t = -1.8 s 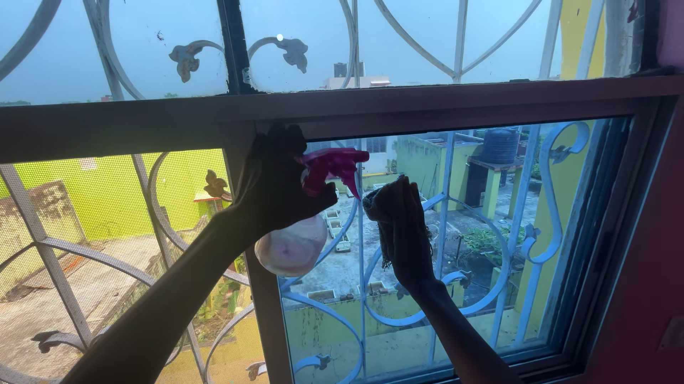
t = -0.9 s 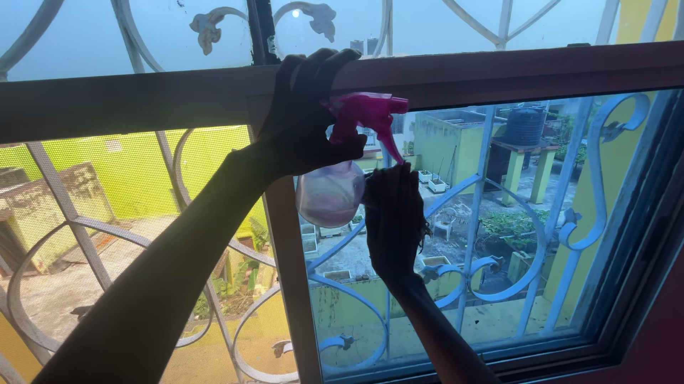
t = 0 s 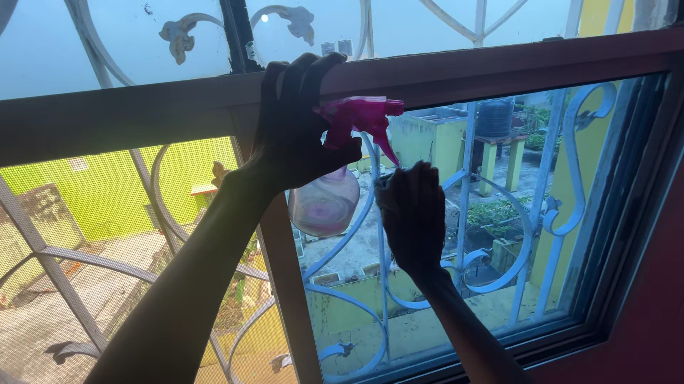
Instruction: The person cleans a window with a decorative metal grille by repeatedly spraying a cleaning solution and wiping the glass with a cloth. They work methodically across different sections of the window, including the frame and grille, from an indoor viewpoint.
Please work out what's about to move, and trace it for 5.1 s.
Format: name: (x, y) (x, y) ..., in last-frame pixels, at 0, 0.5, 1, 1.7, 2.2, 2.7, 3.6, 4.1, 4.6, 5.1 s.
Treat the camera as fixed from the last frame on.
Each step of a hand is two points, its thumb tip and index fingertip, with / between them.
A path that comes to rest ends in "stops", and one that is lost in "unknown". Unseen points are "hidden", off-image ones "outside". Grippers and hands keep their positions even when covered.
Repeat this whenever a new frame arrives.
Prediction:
clear spray bottle with pink trigger: (333, 176) (341, 181) (331, 182) (332, 185) (331, 187) (330, 191) (330, 196) (327, 202) (337, 221) (341, 221)
dark cleaning cloth: (403, 192) (425, 176) (419, 162) (397, 188) (372, 234) (431, 187) (428, 183) (383, 211) (412, 190) (416, 181)
left hand: (356, 154)/(335, 134) (362, 156)/(344, 142) (353, 152)/(350, 122) (356, 166)/(349, 136) (355, 167)/(351, 133) (355, 166)/(353, 142) (354, 173)/(334, 155) (350, 178)/(326, 160) (343, 199)/(353, 158) (349, 193)/(351, 186)
right hand: (388, 203)/(398, 172) (405, 183)/(416, 152) (406, 176)/(411, 145) (382, 191)/(386, 184) (367, 245)/(360, 225) (426, 196)/(430, 170) (416, 197)/(421, 164) (372, 225)/(363, 201) (402, 204)/(401, 180) (407, 198)/(407, 168)

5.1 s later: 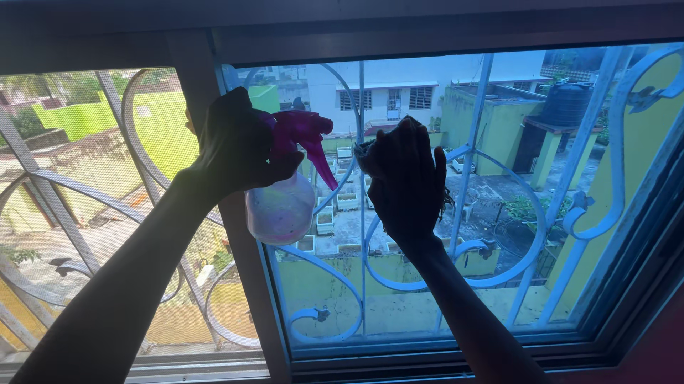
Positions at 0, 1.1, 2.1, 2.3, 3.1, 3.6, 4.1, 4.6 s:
clear spray bottle with pink trigger: (284, 183) (277, 179) (282, 172) (289, 149) (287, 148) (287, 146) stops
dark cleaning cloth: (392, 153) (431, 147) (433, 150) (433, 152) (433, 151) (355, 182) (366, 198) (433, 174)
left hand: (298, 154)/(300, 147) (287, 150)/(290, 142) (305, 161)/(294, 149) (301, 144)/(286, 130) (300, 136)/(261, 126) (301, 127)/(264, 124) (298, 121)/(263, 123) (294, 120)/(267, 119)
right hand: (382, 171)/(381, 135) (421, 172)/(434, 124) (422, 173)/(434, 130) (422, 173)/(434, 130) (421, 175)/(434, 128) (344, 193)/(343, 169) (358, 208)/(354, 185) (424, 190)/(436, 155)

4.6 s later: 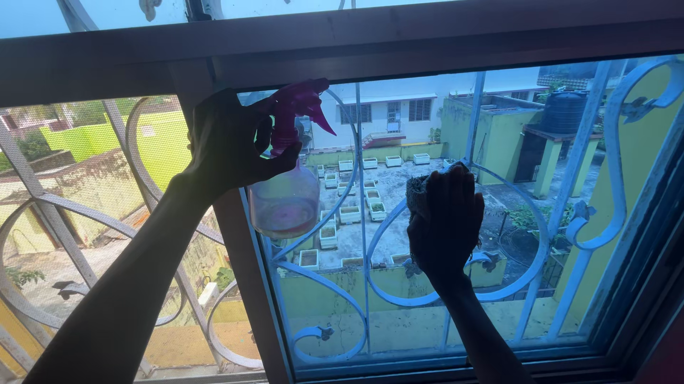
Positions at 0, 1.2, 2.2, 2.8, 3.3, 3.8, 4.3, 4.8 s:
clear spray bottle with pink trigger: (285, 169) (284, 177) (282, 181) (279, 183) (283, 192) (283, 193) (280, 194) (279, 202)
dark cleaning cloth: (434, 193) (352, 176) (552, 146) (375, 130) (442, 135) (368, 187) (333, 229) (427, 226)
left hand: (296, 145)/(270, 144) (299, 154)/(266, 142) (294, 163)/(270, 150) (289, 166)/(247, 158) (296, 173)/(257, 167) (299, 176)/(258, 168) (297, 177)/(255, 170) (295, 184)/(251, 180)
right hand: (426, 209)/(437, 174) (342, 193)/(338, 159) (548, 146)/(602, 124) (357, 149)/(373, 107) (421, 153)/(435, 110) (364, 203)/(356, 170) (315, 238)/(321, 210) (414, 228)/(425, 210)

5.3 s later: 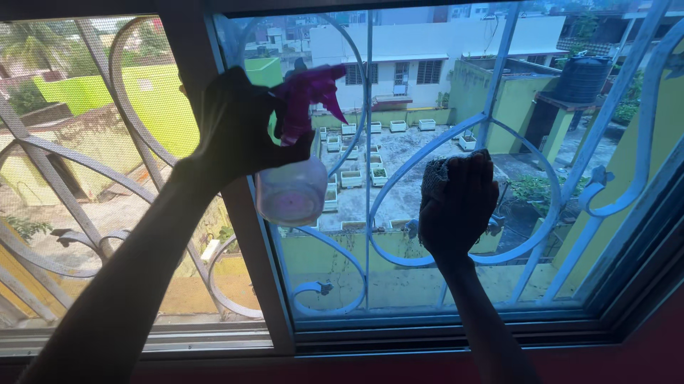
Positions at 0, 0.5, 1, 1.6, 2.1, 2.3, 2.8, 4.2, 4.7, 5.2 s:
clear spray bottle with pink trigger: (294, 156) (330, 213) (331, 243) (358, 234) (331, 230) (306, 223) (299, 216) stops
dark cleaning cloth: (450, 182) (449, 183) (449, 184) (447, 184) (401, 184) (377, 181) (473, 160) (488, 135) (384, 136) (386, 122)
left hand: (310, 137)/(283, 138) (337, 206)/(325, 151) (350, 203)/(352, 156) (386, 206)/(389, 155) (356, 200)/(364, 147) (333, 187)/(340, 141) (315, 201)/(331, 173) (306, 181)/(321, 175) (301, 179)/(313, 188) (307, 175)/(323, 189)
right hand: (445, 180)/(456, 160) (444, 186)/(458, 161) (444, 187)/(461, 161) (441, 188)/(456, 161) (381, 182)/(394, 169) (354, 185)/(362, 180) (468, 159)/(484, 136) (480, 138)/(514, 105) (364, 148)/(377, 144) (373, 136)/(377, 100)

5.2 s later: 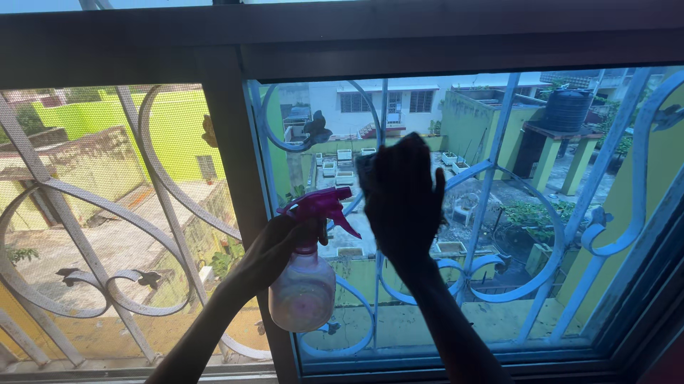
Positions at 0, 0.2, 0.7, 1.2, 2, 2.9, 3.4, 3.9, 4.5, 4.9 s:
clear spray bottle with pink trigger: (305, 265) (302, 265) (302, 273) (300, 274) (303, 269) (298, 282) (298, 281) (308, 273) (308, 281) (310, 281)
dark cleaning cloth: (392, 169) (462, 162) (377, 142) (366, 134) (444, 132) (342, 264) (473, 203) (473, 207) (475, 205) (459, 208)
left hand: (315, 225)/(330, 237) (316, 222)/(332, 234) (303, 229)/(322, 228) (306, 232)/(327, 210) (308, 234)/(325, 220) (298, 236)/(318, 224) (303, 240)/(324, 218) (310, 239)/(327, 213) (313, 254)/(329, 233) (317, 254)/(331, 236)
right hand: (379, 181)/(384, 148) (454, 167)/(480, 134) (354, 157)/(361, 130) (355, 157)/(340, 125) (425, 140)/(448, 109) (319, 275)/(313, 256) (462, 201)/(481, 178) (464, 208)/(484, 185) (463, 209)/(482, 184) (439, 207)/(462, 186)

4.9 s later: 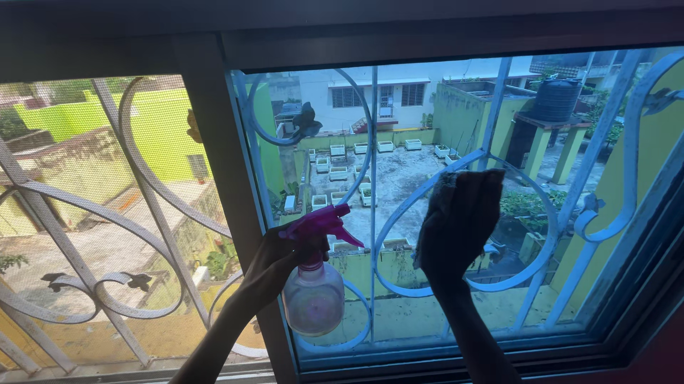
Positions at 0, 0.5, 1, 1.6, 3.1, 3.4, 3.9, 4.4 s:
clear spray bottle with pink trigger: (313, 274) (314, 276) (319, 273) (436, 268) (516, 230) (458, 205) (374, 186) (340, 192)
dark cleaning cloth: (461, 196) (369, 214) (468, 188) (504, 204) (508, 207) (480, 196) (481, 164) (576, 160)
left hand: (320, 246)/(332, 229) (316, 244)/(327, 244) (319, 239)/(332, 231) (472, 223)/(471, 182) (571, 155)/(531, 181) (492, 128)/(482, 111) (398, 117)/(407, 92) (361, 134)/(382, 119)
right hand: (441, 196)/(463, 174) (348, 232)/(352, 205) (450, 190)/(466, 170) (491, 210)/(520, 181) (453, 249)/(468, 226) (443, 212)/(463, 178) (464, 175)/(483, 141) (561, 171)/(601, 131)

